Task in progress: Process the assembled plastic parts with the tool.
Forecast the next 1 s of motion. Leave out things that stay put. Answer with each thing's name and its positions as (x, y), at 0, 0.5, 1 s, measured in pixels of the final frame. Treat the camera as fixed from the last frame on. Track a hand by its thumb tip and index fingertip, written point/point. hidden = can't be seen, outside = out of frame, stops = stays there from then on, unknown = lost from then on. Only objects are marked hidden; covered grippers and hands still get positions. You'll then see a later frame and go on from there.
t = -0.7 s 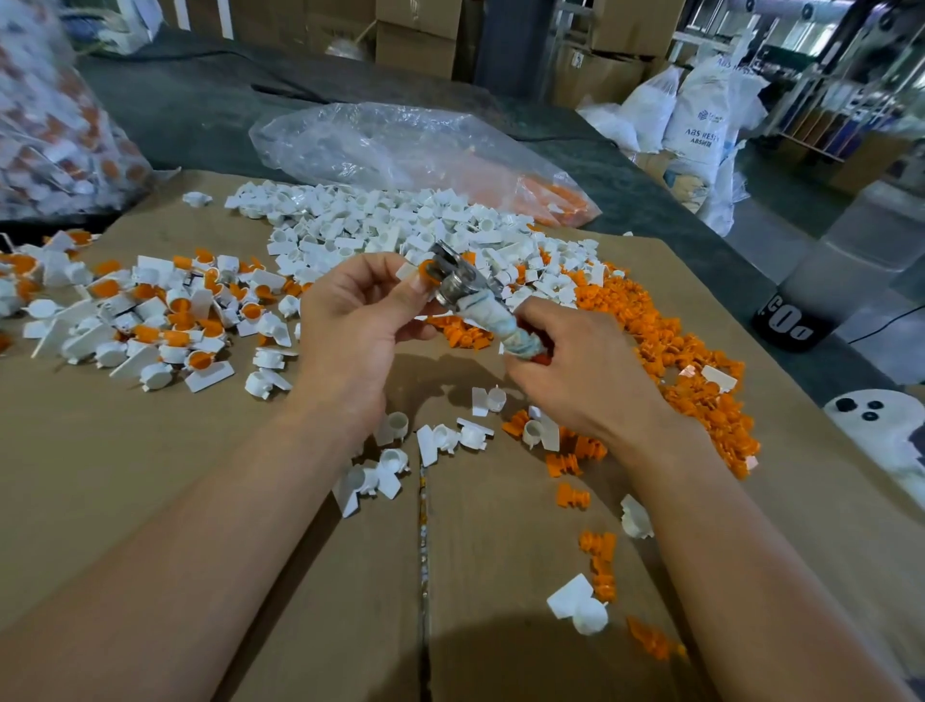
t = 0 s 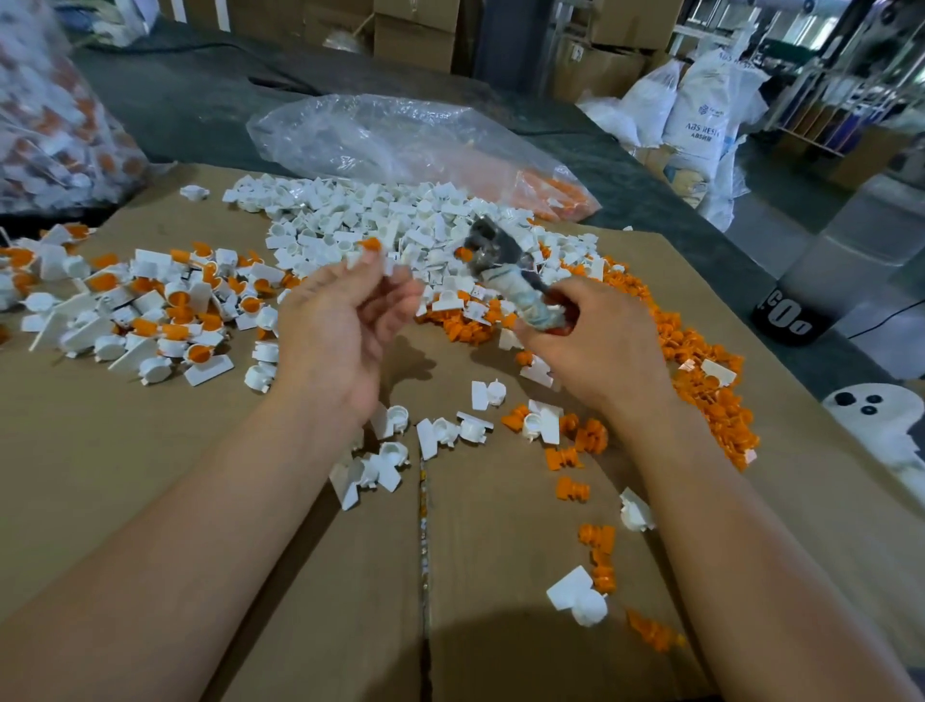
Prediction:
metal pliers with taped handle: (512, 279) (549, 301) (546, 312)
right hand: (511, 319)/(534, 309) (528, 336)/(582, 295) (524, 344)/(576, 311)

